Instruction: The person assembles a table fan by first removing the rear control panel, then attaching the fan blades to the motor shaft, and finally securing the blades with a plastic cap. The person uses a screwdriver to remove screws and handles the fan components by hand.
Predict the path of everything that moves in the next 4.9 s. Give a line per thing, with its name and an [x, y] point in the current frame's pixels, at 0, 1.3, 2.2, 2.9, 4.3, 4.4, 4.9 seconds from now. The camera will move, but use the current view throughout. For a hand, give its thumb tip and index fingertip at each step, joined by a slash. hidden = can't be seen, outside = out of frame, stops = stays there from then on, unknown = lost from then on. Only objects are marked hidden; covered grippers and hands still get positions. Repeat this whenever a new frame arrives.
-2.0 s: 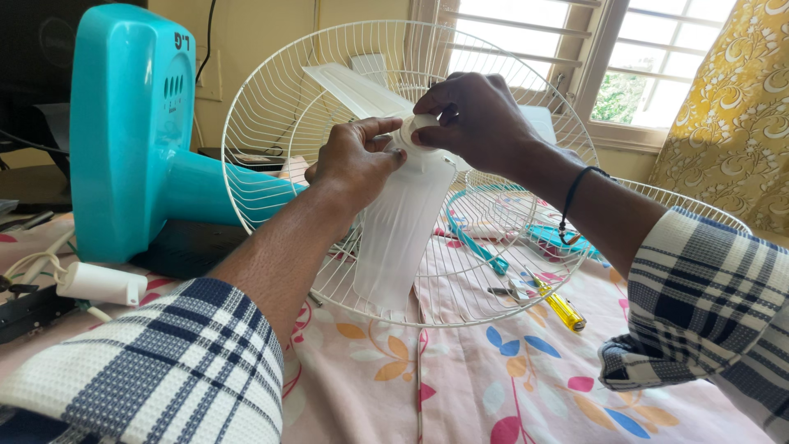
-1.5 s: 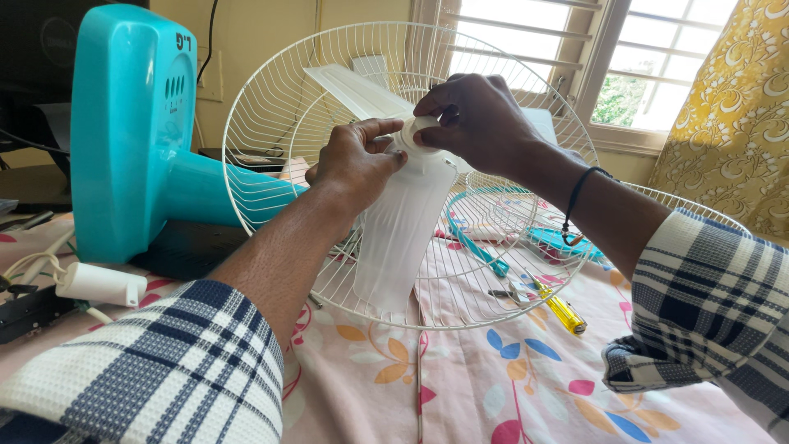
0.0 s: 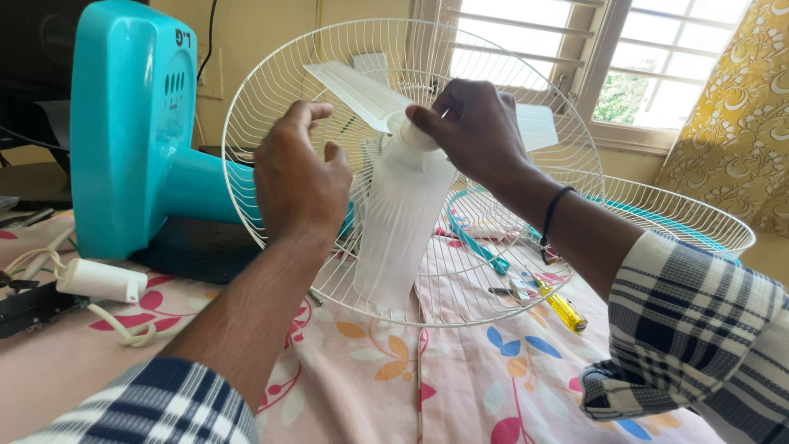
left hand: [333, 147]/[320, 112] [289, 203]/[277, 195] [290, 205]/[277, 195] [272, 208]/[244, 191] [265, 193]/[219, 153] [304, 186]/[282, 145] [383, 112]/[378, 131]
right hand: [412, 112]/[435, 119] [404, 120]/[427, 115] [445, 84]/[446, 104] [424, 132]/[410, 115] [421, 134]/[418, 115] [424, 137]/[421, 118] [436, 88]/[439, 108]

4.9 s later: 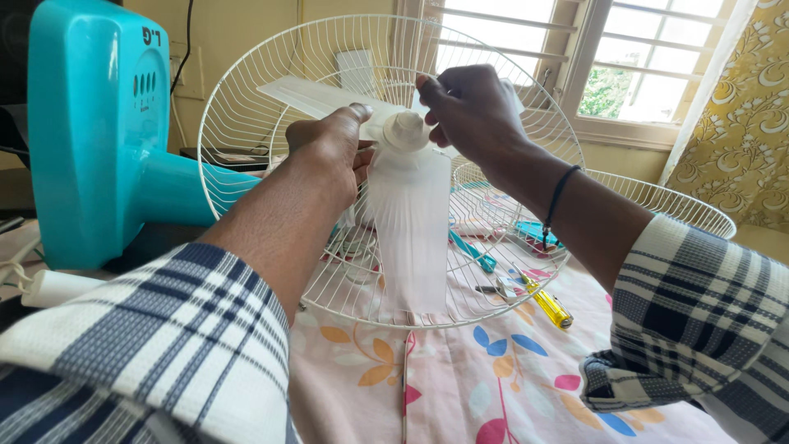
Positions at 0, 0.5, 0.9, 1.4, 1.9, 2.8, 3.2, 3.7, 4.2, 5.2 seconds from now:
left hand: [368, 113]/[364, 132] [372, 130]/[371, 139] [376, 135]/[374, 144] [376, 132]/[373, 141] [376, 134]/[374, 141] [372, 133]/[370, 143] [373, 133]/[373, 144] [375, 135]/[376, 144] [376, 133]/[375, 142] [381, 132]/[371, 137]
right hand: [421, 87]/[426, 107] [394, 134]/[418, 122] [426, 146]/[394, 132] [414, 69]/[438, 126] [390, 139]/[419, 126] [449, 105]/[445, 110] [386, 113]/[424, 130] [398, 140]/[411, 118] [414, 129]/[404, 95] [410, 149]/[401, 128]

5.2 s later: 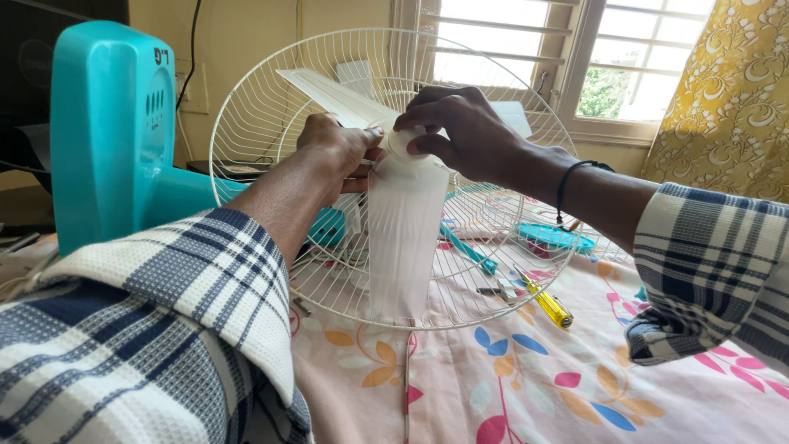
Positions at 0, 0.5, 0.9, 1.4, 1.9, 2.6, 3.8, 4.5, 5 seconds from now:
white plastic blade cap: [406, 142] [421, 136] [418, 128] [420, 140] [419, 128] [417, 137] [413, 136] [408, 139] [416, 131]
right hand: [408, 150]/[398, 129] [438, 96]/[436, 121] [405, 134]/[433, 130] [421, 127]/[424, 118] [405, 138]/[421, 120] [429, 107]/[422, 103] [414, 148]/[409, 123] [395, 118]/[433, 131] [402, 137]/[427, 125]

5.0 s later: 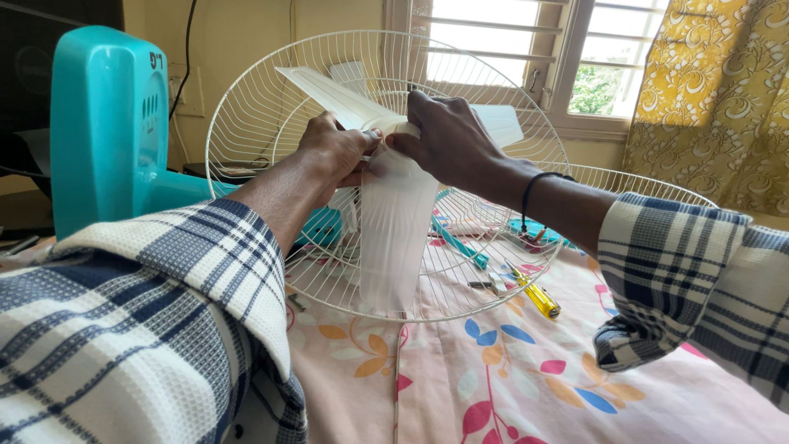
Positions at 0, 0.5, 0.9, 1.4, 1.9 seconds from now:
right hand: [389, 140]/[414, 128] [389, 146]/[412, 130] [395, 147]/[399, 125] [386, 139]/[408, 121] [395, 147]/[397, 128]

